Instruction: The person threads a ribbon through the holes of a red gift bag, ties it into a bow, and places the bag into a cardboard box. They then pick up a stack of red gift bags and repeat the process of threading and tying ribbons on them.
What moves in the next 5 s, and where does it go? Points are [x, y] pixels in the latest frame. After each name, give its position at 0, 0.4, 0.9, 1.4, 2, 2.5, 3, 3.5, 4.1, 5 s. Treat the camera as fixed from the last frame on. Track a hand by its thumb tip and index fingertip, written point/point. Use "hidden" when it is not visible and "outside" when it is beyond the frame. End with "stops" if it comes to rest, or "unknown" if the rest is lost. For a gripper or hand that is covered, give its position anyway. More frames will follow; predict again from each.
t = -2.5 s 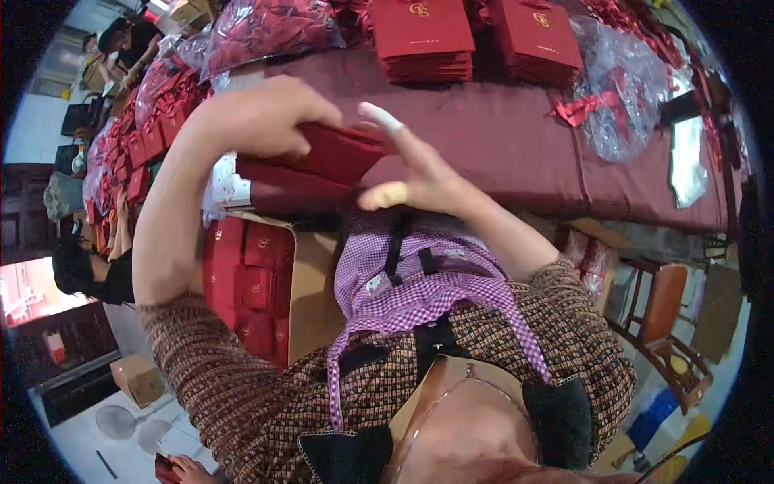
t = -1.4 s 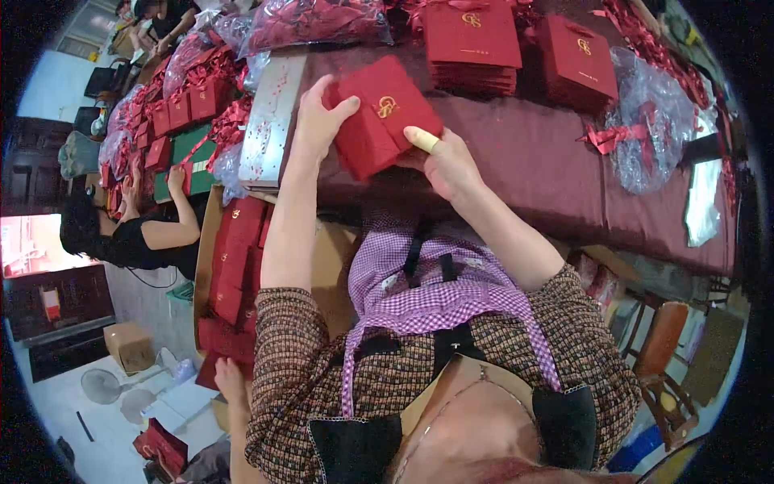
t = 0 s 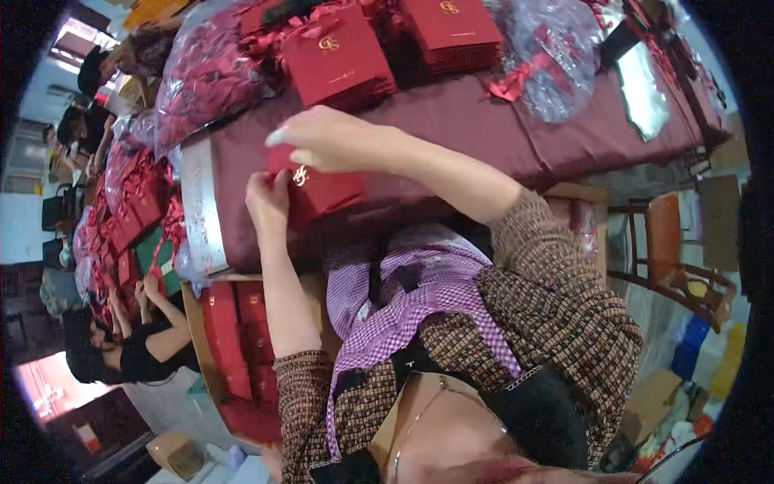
red gift bag with gold logo: [321, 185] [320, 175] [324, 168] [340, 171] [353, 179] [352, 183] [349, 183] [349, 186] [348, 187] [360, 194]
stack of flat red gift bags: [317, 188] [322, 170] [303, 165] stops
red satin ribbon: [520, 77] [534, 69] [464, 99] [455, 107] [452, 112] [454, 127] [454, 130] [456, 130] [461, 128] [464, 130]
left hand: [284, 169]/[270, 172] [279, 168]/[265, 181] [283, 166]/[269, 170] [302, 165]/[286, 157] [316, 158]/[304, 147] [321, 168]/[318, 159] [307, 174]/[302, 169] [311, 172]/[306, 167] [323, 167]/[311, 149] [332, 167]/[326, 151]
right hand: [297, 150]/[282, 136] [487, 84]/[492, 76] [379, 133]/[371, 121] [365, 153]/[362, 143] [352, 156]/[354, 146] [350, 162]/[350, 152] [350, 162]/[352, 152] [349, 165]/[352, 157] [344, 160]/[347, 152] [344, 158]/[350, 151]

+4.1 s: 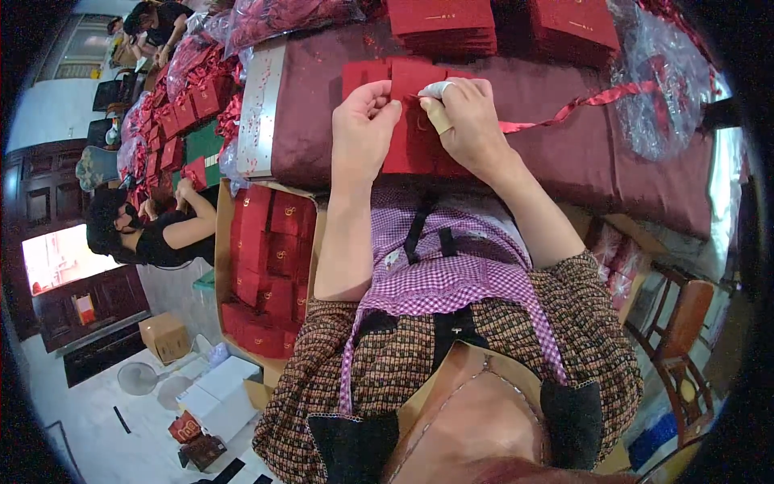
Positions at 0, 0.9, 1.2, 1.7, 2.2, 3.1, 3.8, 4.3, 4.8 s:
red gift bag with gold logo: [418, 133] [430, 144] [445, 138] [454, 134] [466, 132] [456, 118] [451, 105] [452, 99] [455, 98]
red satin ribbon: [556, 119] [560, 121] [562, 117] [567, 116] [516, 141] [461, 97] [447, 76] stops
left hand: [400, 104]/[392, 83] [409, 108]/[408, 90] [411, 109]/[416, 88] [417, 100]/[420, 89] [339, 83]/[335, 76] [410, 113]/[403, 110] [414, 122]/[422, 111] [424, 122]/[430, 109] [428, 127]/[423, 110]
right hand: [423, 104]/[429, 97] [424, 102]/[432, 98] [435, 90]/[445, 91] [443, 75]/[424, 63] [468, 72]/[462, 72] [527, 123]/[528, 110] [460, 117]/[463, 112] [446, 119]/[456, 112] [445, 128]/[453, 120]

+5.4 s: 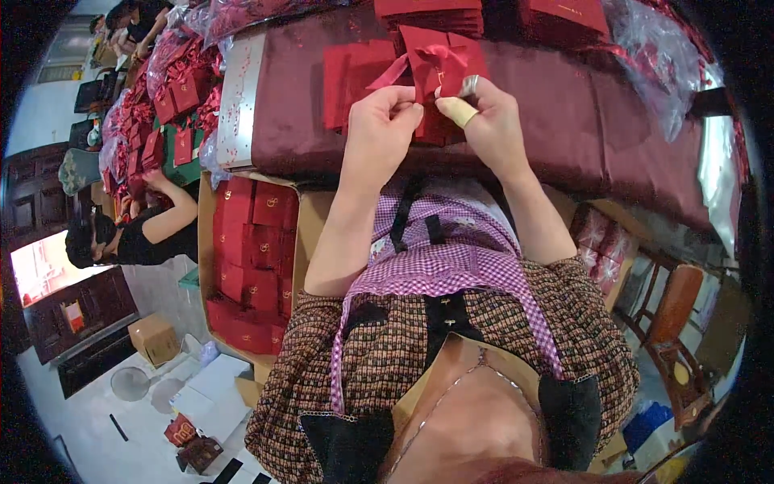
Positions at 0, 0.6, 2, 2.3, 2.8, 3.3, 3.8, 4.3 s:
red gift bag with gold logo: [440, 80] [441, 80] [473, 83] [478, 79] [499, 168] [478, 197] [465, 197] [476, 187]
red satin ribbon: [435, 56] [437, 59] [468, 68] [475, 70] [471, 110] [459, 138] [451, 147] [437, 144]
left hand: [419, 108]/[420, 94] [419, 108]/[419, 92] [444, 111]/[446, 101] [456, 116]/[458, 105] [467, 138]/[473, 128] [447, 166]/[458, 158] [443, 171]/[447, 165] [382, 129]/[389, 128]
right hand: [439, 101]/[450, 102] [438, 107]/[452, 104] [469, 112]/[474, 97] [469, 118]/[475, 100] [465, 138]/[466, 99] [460, 176]/[478, 153] [457, 182]/[471, 168] [483, 186]/[501, 159]

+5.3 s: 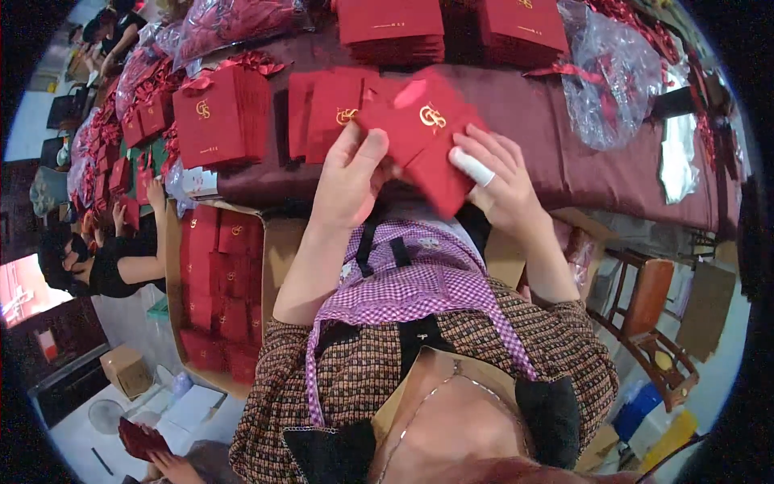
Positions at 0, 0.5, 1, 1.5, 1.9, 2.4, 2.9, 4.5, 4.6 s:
red gift bag with gold logo: [429, 136] [457, 130] [436, 136] [439, 135] [425, 142] [423, 150] [423, 152] [442, 174] [449, 175]
red satin ribbon: [409, 94] [389, 91] [387, 95] [385, 98] [383, 99] [382, 103] [384, 106] hidden hidden
red satin ribbon: [566, 71] [566, 71] [566, 71] [582, 85] [529, 110] [520, 113] [516, 115] [422, 123] [417, 122]
left hand: [377, 131]/[389, 115] [395, 120]/[393, 113] [393, 115]/[397, 115] [398, 122]/[397, 112] [396, 123]/[391, 107] [404, 126]/[399, 112] [409, 128]/[407, 112] [397, 117]/[398, 118] [381, 110]/[382, 110]
right hand: [460, 189]/[453, 153] [504, 140]/[492, 128] [535, 84]/[530, 68] [521, 80]/[517, 69] [438, 125]/[441, 109] [426, 117]/[432, 108] [426, 120]/[431, 113] [451, 124]/[447, 119] [455, 124]/[450, 119]

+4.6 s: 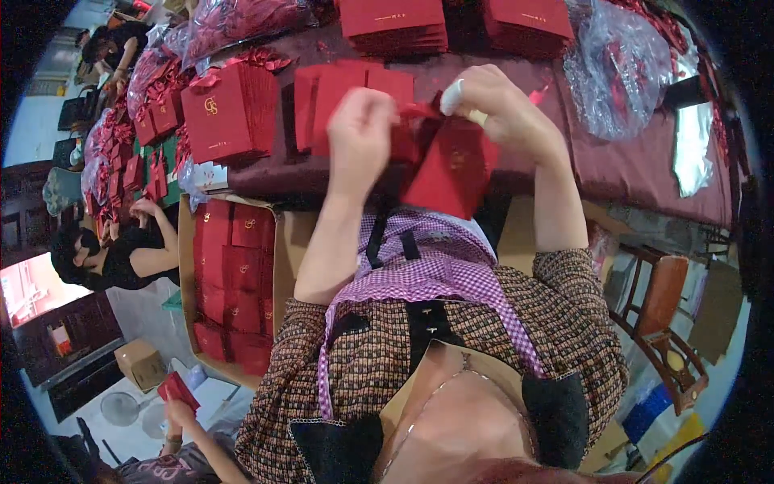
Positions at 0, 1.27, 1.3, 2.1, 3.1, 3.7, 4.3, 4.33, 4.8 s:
red gift bag with gold logo: [455, 165] [462, 143] [463, 143] [455, 148] [455, 150] [462, 144] [468, 124] [468, 124] [476, 111]
red satin ribbon: hidden [434, 90] [434, 90] [420, 96] [419, 95] [420, 93] [435, 85] stops
red satin ribbon: [420, 111] [479, 104] [484, 107] [458, 96] [456, 99] [460, 98] [473, 97] [473, 96] [467, 92]
left hand: [384, 100]/[386, 101] [419, 128]/[414, 123] [419, 128]/[413, 124] [413, 127]/[424, 111] [414, 145]/[409, 132] [421, 138]/[419, 124] [427, 137]/[425, 126] [427, 137]/[425, 126] [432, 137]/[435, 126]
right hand: [459, 113]/[454, 107] [541, 121]/[540, 109] [547, 120]/[545, 108] [457, 128]/[458, 117] [457, 132]/[457, 122] [446, 137]/[450, 127] [449, 143]/[458, 138] [449, 143]/[458, 138] [456, 143]/[459, 137]

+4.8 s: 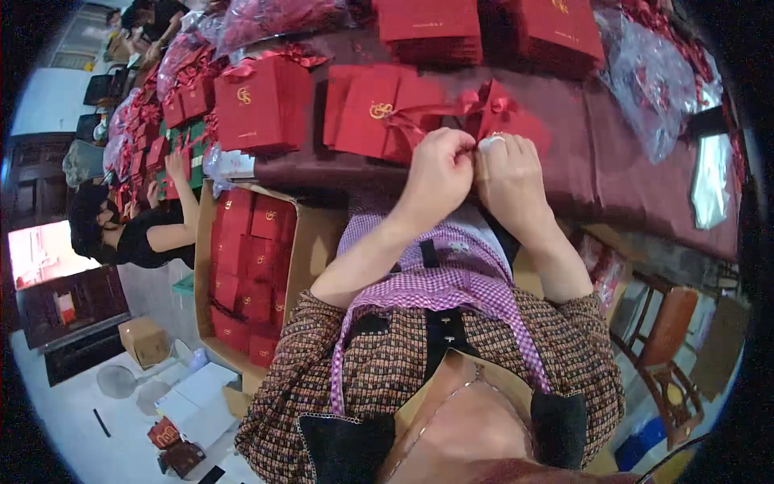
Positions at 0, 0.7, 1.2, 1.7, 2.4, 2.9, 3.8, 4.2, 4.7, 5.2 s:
red gift bag with gold logo: [505, 126] [510, 137] [521, 183] [524, 218] [504, 177] [513, 163] [594, 101] [516, 25] [465, 33] [454, 50]
stack of flat red gift bags: [381, 111] [381, 111] [381, 111] [381, 111] [381, 111] [381, 111] [451, 123] [492, 120] [462, 134] [462, 134]
red satin ribbon: [469, 99] [469, 106] hidden hidden [510, 101] [475, 92] hidden hidden hidden hidden
red satin ribbon: [498, 106] [508, 106] [489, 113] [464, 152] [457, 121] [487, 118] [505, 75] [412, 36] [378, 40] [379, 59]
stack of red gift bags with ribbons: [260, 105] [260, 105] [260, 105] [260, 105] [260, 105] [260, 105] [260, 105] [260, 105] [267, 102] [267, 82]
left hand: [460, 148]/[464, 137] [480, 157]/[489, 148] [487, 163]/[486, 161] [427, 124]/[433, 127] [472, 139]/[483, 127] [464, 128]/[484, 130] [450, 128]/[403, 114] [485, 118]/[446, 100] [254, 134]/[266, 139] [262, 93]/[264, 96]
right hand: [484, 156]/[487, 150] [501, 155]/[503, 151] [495, 160]/[501, 134] [499, 181]/[518, 175] [524, 212]/[524, 143] [533, 206]/[524, 166] [619, 146]/[624, 116] [557, 72]/[559, 43] [493, 64]/[492, 44] [483, 89]/[478, 69]

